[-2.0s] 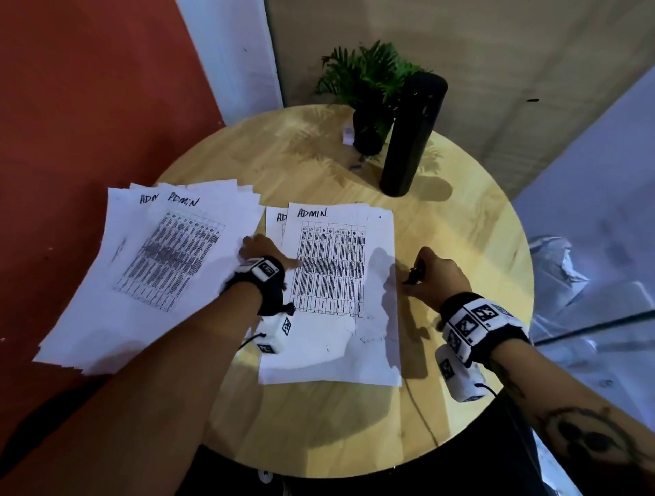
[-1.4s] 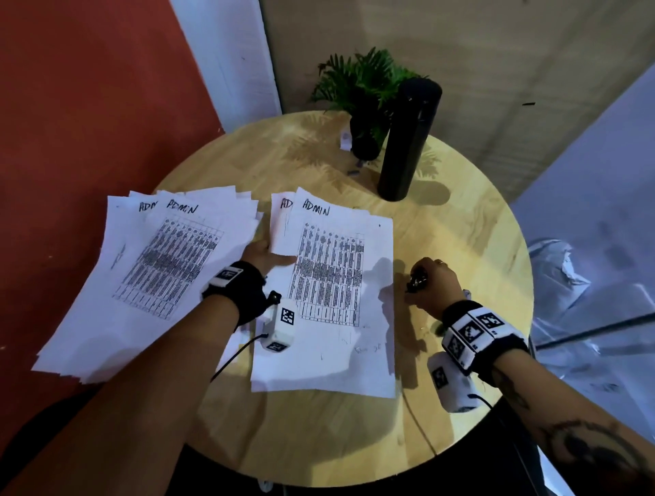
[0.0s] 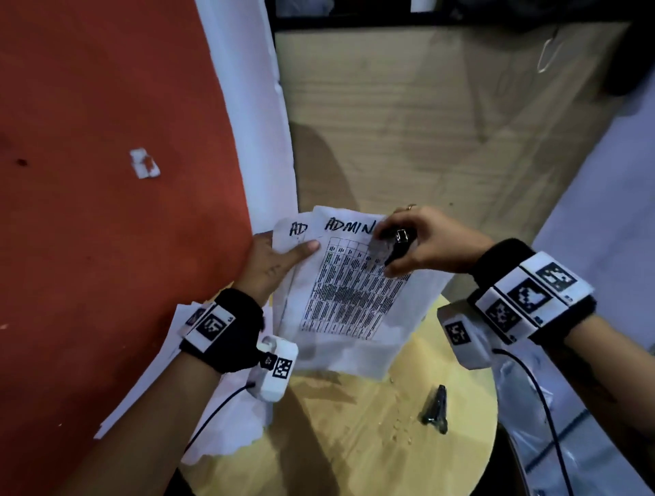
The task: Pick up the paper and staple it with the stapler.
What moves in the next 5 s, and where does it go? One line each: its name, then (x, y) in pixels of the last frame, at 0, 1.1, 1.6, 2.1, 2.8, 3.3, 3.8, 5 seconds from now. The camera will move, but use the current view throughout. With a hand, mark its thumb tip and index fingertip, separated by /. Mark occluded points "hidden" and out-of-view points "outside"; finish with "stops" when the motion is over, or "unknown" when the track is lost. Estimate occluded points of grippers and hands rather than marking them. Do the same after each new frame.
printed ADMIN paper set: (353, 291) (350, 322) (325, 313) (331, 329) (321, 301) (311, 288) (325, 303) (329, 313)
black staple remover: (398, 241) (338, 220) (342, 223) (350, 222) (374, 252) (373, 255) (354, 234) (350, 226)
left hand: (315, 243)/(317, 233) (321, 211)/(320, 189) (325, 217)/(328, 197) (325, 226)/(326, 203) (319, 220)/(309, 214) (312, 228)/(308, 219) (330, 230)/(315, 229) (346, 222)/(335, 227)
right hand: (380, 273)/(370, 240) (326, 245)/(315, 196) (327, 243)/(324, 209) (325, 242)/(331, 207) (361, 268)/(371, 252) (358, 270)/(368, 248) (337, 259)/(338, 225) (343, 239)/(338, 213)

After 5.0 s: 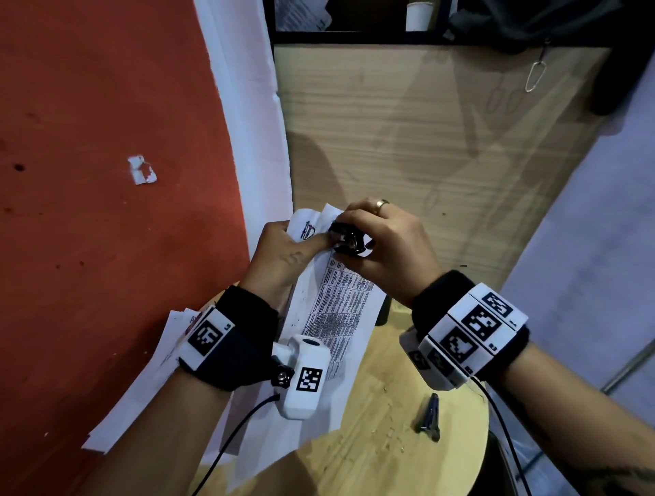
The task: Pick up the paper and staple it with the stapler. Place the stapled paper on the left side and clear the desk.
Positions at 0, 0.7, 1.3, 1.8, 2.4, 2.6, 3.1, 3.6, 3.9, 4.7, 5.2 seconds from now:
printed ADMIN paper set: (325, 322) (332, 337) (331, 338) (272, 338) (202, 373) (203, 378) (209, 365) stops
black staple remover: (348, 238) (351, 233) (357, 236) (398, 301) (390, 391) (391, 400) (387, 374) (361, 357) (360, 363) stops
waste bin with light rim: hidden hidden hidden hidden hidden hidden hidden hidden hidden (480, 474) (501, 467)
left hand: (343, 233)/(332, 237) (347, 233)/(333, 242) (333, 241)/(329, 240) (284, 255)/(280, 255) (211, 299)/(200, 288) (212, 306)/(204, 299) (258, 426)/(241, 378) (269, 407)/(237, 389) (271, 407)/(246, 367) outside/(446, 484) (460, 474)/(449, 457)
right hand: (340, 250)/(336, 224) (332, 246)/(338, 224) (331, 253)/(339, 229) (378, 309)/(387, 298) (377, 402)/(384, 392) (379, 414)/(386, 401) (376, 372)/(381, 381) (352, 360)/(363, 339) (437, 350)/(448, 342) outside (486, 467)/(515, 467)

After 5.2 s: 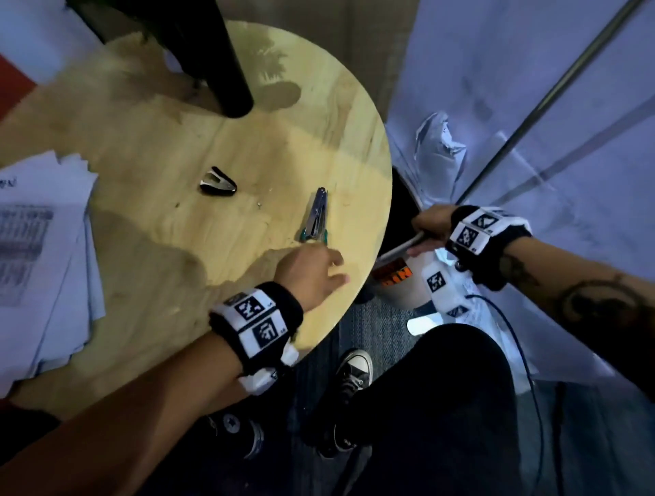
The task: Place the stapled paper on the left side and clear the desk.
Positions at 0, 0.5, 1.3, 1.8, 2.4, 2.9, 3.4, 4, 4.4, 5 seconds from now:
black staple remover: (217, 183) (217, 183) (217, 183) (223, 191) hidden hidden (120, 191) stops
small metal stapler: (315, 217) (298, 206) (131, 207) (108, 223) stops
waste bin with light rim: (401, 245) (385, 265) (380, 289) (374, 290) (367, 305) hidden hidden hidden hidden hidden
left hand: (349, 274)/(340, 258) (298, 220)/(279, 193) (124, 218)/(114, 212) (217, 195)/(227, 174) (163, 168)/(153, 146) (236, 135)/(206, 121) (245, 175)/(240, 157) (265, 242)/(270, 205) (304, 158)/(292, 129) (230, 248)/(234, 212)
right hand: (384, 252)/(417, 240) (382, 286)/(382, 289) (382, 299)/(377, 297) (372, 300)/(370, 291) (366, 303)/(358, 300) (365, 298)/(357, 294) (366, 296)/(358, 284) (363, 295)/(357, 290) (360, 294)/(356, 290) (363, 296)/(358, 295)

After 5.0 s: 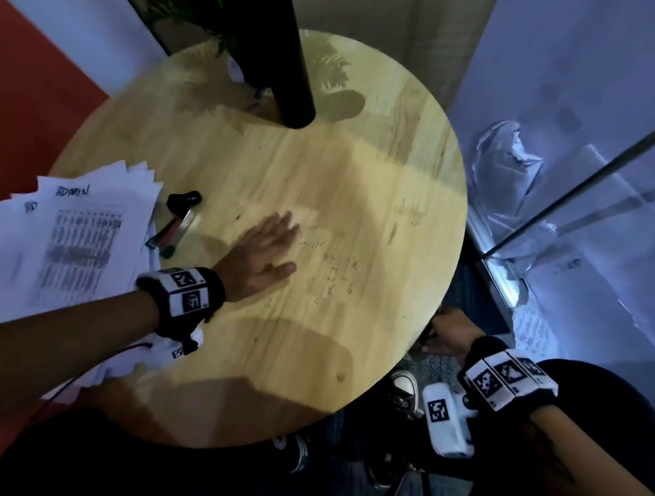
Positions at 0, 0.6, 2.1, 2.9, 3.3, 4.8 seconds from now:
waste bin with light rim: hidden (437, 339) (447, 334) (455, 329) (444, 343) (450, 290)
loose used staples: (336, 274) (340, 277) (342, 272) (360, 287) (364, 303) hidden
left hand: (298, 268)/(295, 226) (341, 246)/(321, 218) (328, 278)/(287, 273) (383, 262)/(362, 231) (301, 315)/(273, 295) (374, 299)/(343, 243)
right hand: (426, 321)/(420, 319) (497, 363)/(481, 359) (497, 361)/(494, 358) (495, 356)/(497, 354) (487, 372)/(475, 361) (448, 327)/(459, 318)

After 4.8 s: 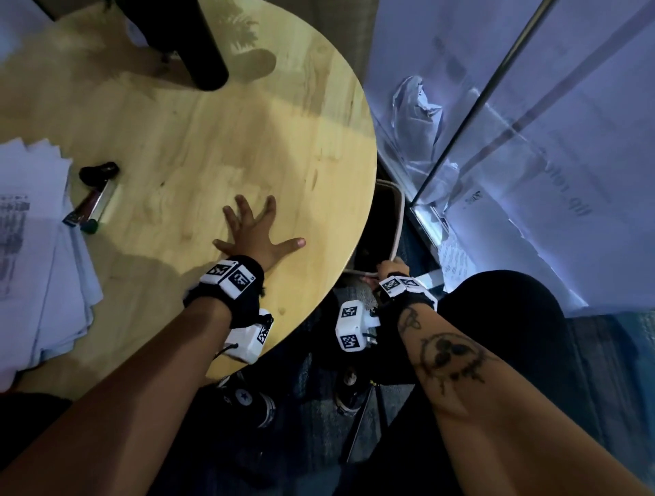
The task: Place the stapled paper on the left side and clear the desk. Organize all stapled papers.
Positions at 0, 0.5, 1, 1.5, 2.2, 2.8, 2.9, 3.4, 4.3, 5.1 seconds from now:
printed ADMIN paper set: (23, 251) (23, 251) (23, 251) outside hidden hidden hidden hidden hidden hidden
stack of printed ADMIN papers: (33, 256) (33, 256) (33, 256) (33, 269) (69, 258) (105, 262) (114, 261) (167, 256) (140, 71) (126, 94)
waste bin with light rim: (377, 230) (365, 251) (340, 270) hidden hidden hidden hidden hidden hidden hidden
left hand: (305, 241)/(272, 196) (305, 241)/(272, 195) (168, 219)/(164, 227) outside outside outside/(11, 283) outside/(30, 275) (13, 297)/(62, 264) (30, 174)/outside outside
right hand: (378, 262)/(389, 255) (353, 280)/(362, 282) (219, 214)/(242, 188) (53, 291)/(100, 265) (34, 244)/(91, 219) (91, 224)/(115, 215) (94, 233)/(107, 229) (170, 228)/(163, 175) (221, 150)/(224, 107) (146, 156)/(170, 106)

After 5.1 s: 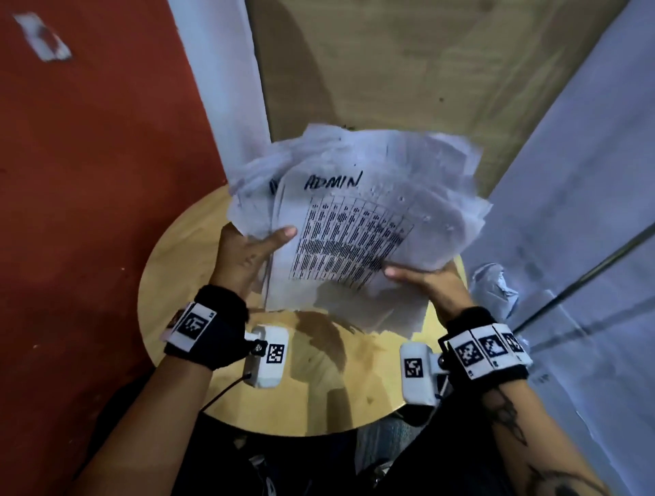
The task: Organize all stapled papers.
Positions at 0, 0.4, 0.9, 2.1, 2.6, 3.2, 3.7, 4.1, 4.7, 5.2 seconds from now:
stack of printed ADMIN papers: (353, 230) (342, 274) (342, 210) (304, 266) (308, 264) (306, 263) (307, 269) (305, 265) (309, 256) (303, 268)
left hand: (298, 228)/(281, 208) (297, 221)/(269, 206) (286, 208)/(268, 180) (263, 264)/(255, 235) (265, 264)/(257, 229) (264, 257)/(261, 227) (264, 261)/(259, 226) (265, 262)/(261, 226) (267, 232)/(259, 221) (236, 212)/(224, 214)
right hand: (387, 269)/(397, 250) (378, 264)/(390, 244) (388, 196)/(401, 196) (339, 302)/(355, 275) (354, 247)/(379, 236) (398, 234)/(407, 230) (364, 247)/(368, 220) (355, 236)/(363, 204) (349, 241)/(364, 222) (353, 235)/(379, 183)

